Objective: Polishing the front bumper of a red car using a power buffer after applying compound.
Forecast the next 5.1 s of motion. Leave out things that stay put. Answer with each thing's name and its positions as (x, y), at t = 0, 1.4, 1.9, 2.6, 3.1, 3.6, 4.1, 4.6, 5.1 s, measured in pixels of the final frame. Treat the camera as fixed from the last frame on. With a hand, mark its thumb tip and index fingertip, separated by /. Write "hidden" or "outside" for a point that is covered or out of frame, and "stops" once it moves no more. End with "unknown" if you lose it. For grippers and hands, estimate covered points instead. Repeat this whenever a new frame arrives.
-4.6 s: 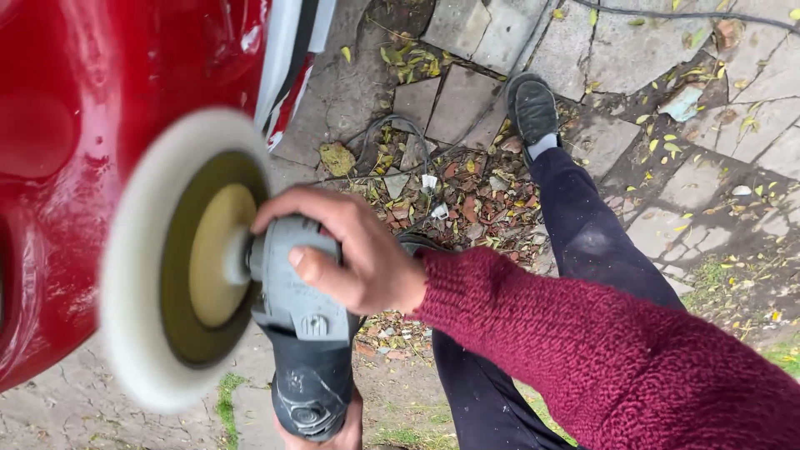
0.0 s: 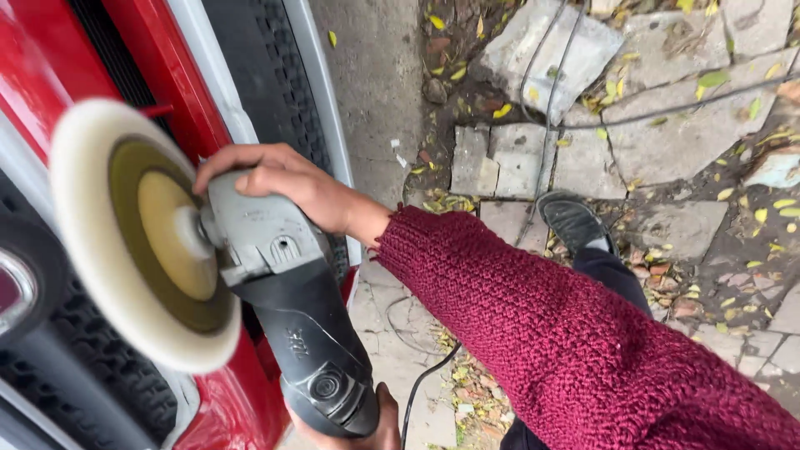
power buffer with white pad: (256, 256) (485, 369) (502, 398) (344, 280) (349, 272) (343, 272) (345, 348) (332, 320) (336, 305)
left hand: (381, 382)/(286, 373) outside outside/(548, 447) (544, 286)/(507, 303) (538, 262)/(507, 269) (523, 250)/(491, 257) (501, 322)/(488, 335) (517, 320)/(497, 329) (545, 359)/(508, 335)
right hand: (247, 186)/(204, 190) (448, 370)/(440, 322) (446, 418)/(437, 370) (282, 348)/(269, 314) (277, 339)/(268, 309) (270, 329)/(254, 313) (272, 393)/(264, 370) (231, 363)/(244, 347) (236, 365)/(236, 346)

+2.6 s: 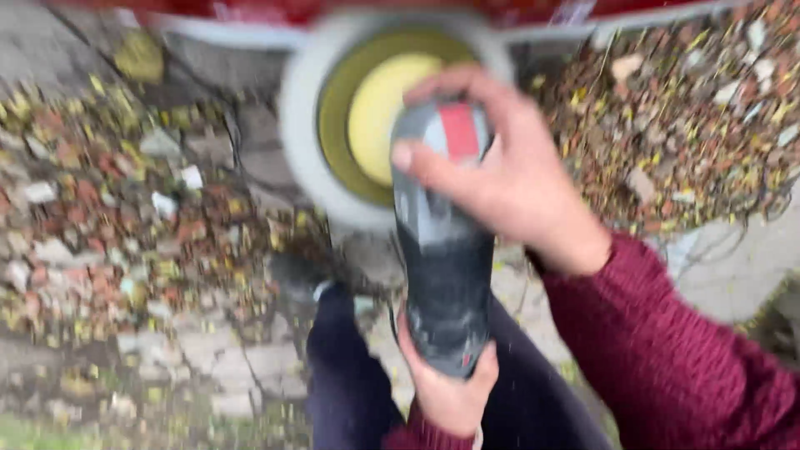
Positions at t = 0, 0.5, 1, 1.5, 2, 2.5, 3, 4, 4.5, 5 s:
power buffer with white pad: (431, 188) (439, 192) (454, 198) (357, 211) (396, 191) (425, 200) (429, 214) (421, 209) (355, 219) (346, 222)
left hand: (488, 351)/(402, 306) (496, 340)/(417, 289) (504, 332)/(426, 278) (468, 347)/(378, 310) (467, 351)/(377, 309) (445, 375)/(365, 313) (463, 369)/(384, 305) (469, 367)/(386, 302) (465, 350)/(382, 302) (469, 339)/(391, 301)
right hand: (403, 170)/(416, 112) (402, 149)/(419, 106) (430, 148)/(441, 109) (327, 165)/(331, 117) (396, 99)/(384, 87) (420, 134)/(420, 104) (409, 137)/(418, 105) (377, 125)/(383, 110) (250, 161)/(275, 142) (243, 200)/(250, 154)

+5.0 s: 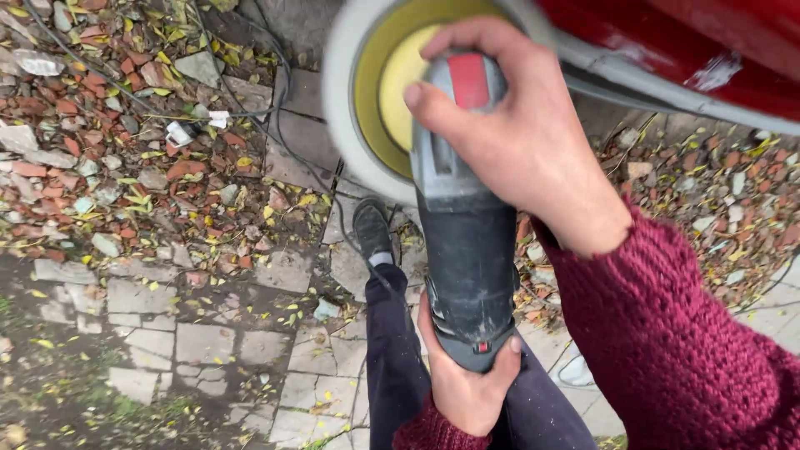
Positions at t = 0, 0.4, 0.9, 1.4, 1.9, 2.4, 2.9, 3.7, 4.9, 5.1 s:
power buffer with white pad: (456, 175) (478, 149) (495, 162) (473, 146) (384, 242) (341, 155) (322, 141) (305, 146) (464, 260) (506, 255)
left hand: (516, 341)/(430, 286) (533, 315)/(442, 263) (553, 338)/(469, 271) (545, 321)/(441, 275) (276, 342)/(214, 311) (104, 149)/(155, 107) (98, 143)/(140, 95) (44, 145)/(80, 106) (359, 354)/(349, 276) (426, 412)/(417, 336)
right hand: (415, 95)/(433, 56) (441, 58)/(456, 14) (439, 91)/(465, 43) (447, 70)/(448, 28) (505, 152)/(455, 127) (499, 176)/(471, 153) (469, 170)/(449, 154) (471, 164)/(453, 152) (579, 240)/(555, 193) (573, 224)/(593, 166)

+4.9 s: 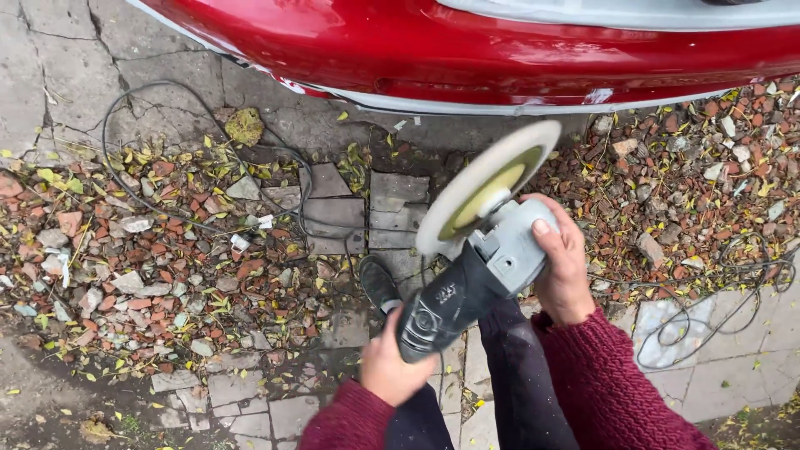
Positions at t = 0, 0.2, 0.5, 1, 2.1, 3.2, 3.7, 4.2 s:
power buffer with white pad: (481, 260) (506, 247) (515, 221) (444, 211) (532, 201) (670, 178) (632, 186) (657, 184)
left hand: (431, 352)/(407, 298) (491, 376)/(468, 326) (524, 348)/(482, 303) (497, 317)/(454, 291) (592, 315)/(543, 295) (719, 297)/(656, 272) (703, 295)/(638, 274) (713, 300)/(646, 273)
right hand: (543, 222)/(524, 197) (533, 214)/(538, 174) (522, 177)/(527, 146) (438, 185)/(443, 142) (537, 171)/(540, 129) (675, 132)/(669, 101) (626, 144)/(617, 111) (657, 137)/(650, 106)

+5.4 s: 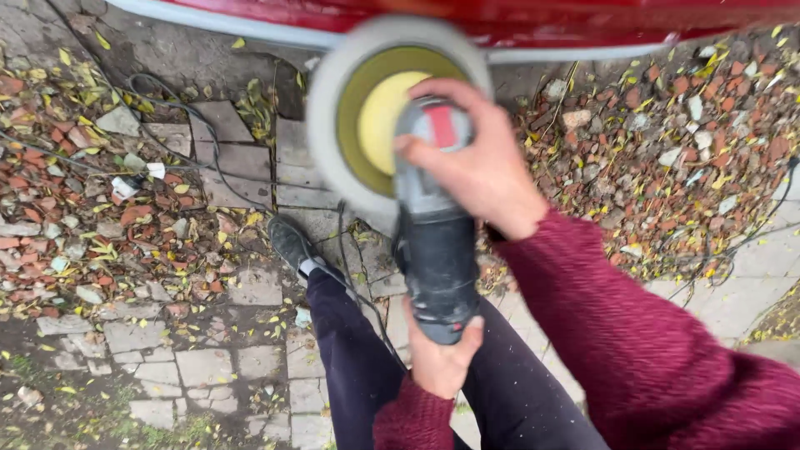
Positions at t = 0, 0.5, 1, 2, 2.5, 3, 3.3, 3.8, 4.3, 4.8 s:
power buffer with white pad: (428, 181) (493, 193) (466, 179) (455, 174) (467, 160) (443, 187) (341, 188) (480, 188) (421, 180) (424, 178)
left hand: (479, 315)/(433, 276) (513, 317)/(463, 266) (503, 320)/(456, 270) (487, 320)/(443, 272) (499, 308)/(451, 262) (457, 326)/(420, 280) (408, 309)/(361, 272) (477, 317)/(440, 269) (430, 289)/(403, 244) (428, 285)/(401, 235)
right hand: (407, 142)/(416, 90) (533, 153)/(541, 133) unknown

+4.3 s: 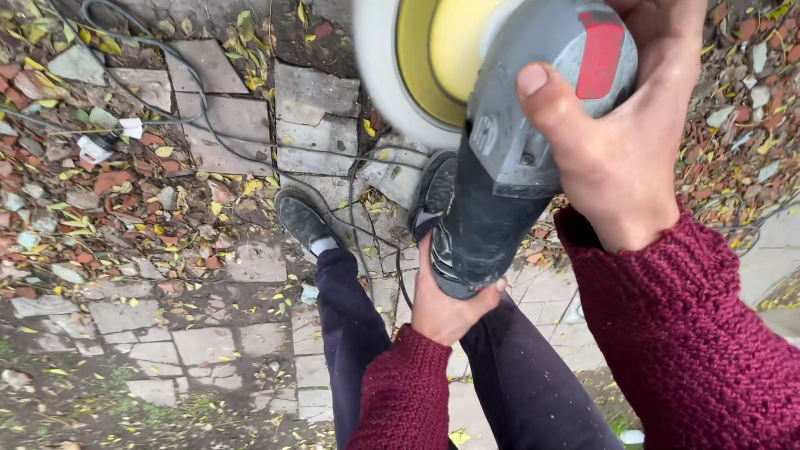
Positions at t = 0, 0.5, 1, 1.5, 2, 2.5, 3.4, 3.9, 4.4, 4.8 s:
power buffer with white pad: (515, 138) (520, 135) (569, 183) (534, 102) (292, 88) outside (497, 94) outside (174, 120) (173, 91)
left hand: (502, 288)/(458, 227) (498, 282)/(455, 216) (406, 280)/(390, 198) (274, 158)/(348, 34) outside outside (263, 200)/(272, 19) outside (235, 286)/(190, 239) (317, 270)/(297, 237)
right hand: (526, 87)/outside (544, 109)/(608, 22) (720, 151)/(684, 119) (664, 90)/(625, 43) (493, 55)/(442, 11) outside (701, 58)/(630, 6) outside (63, 161)/(123, 58) (125, 127)/(130, 24)

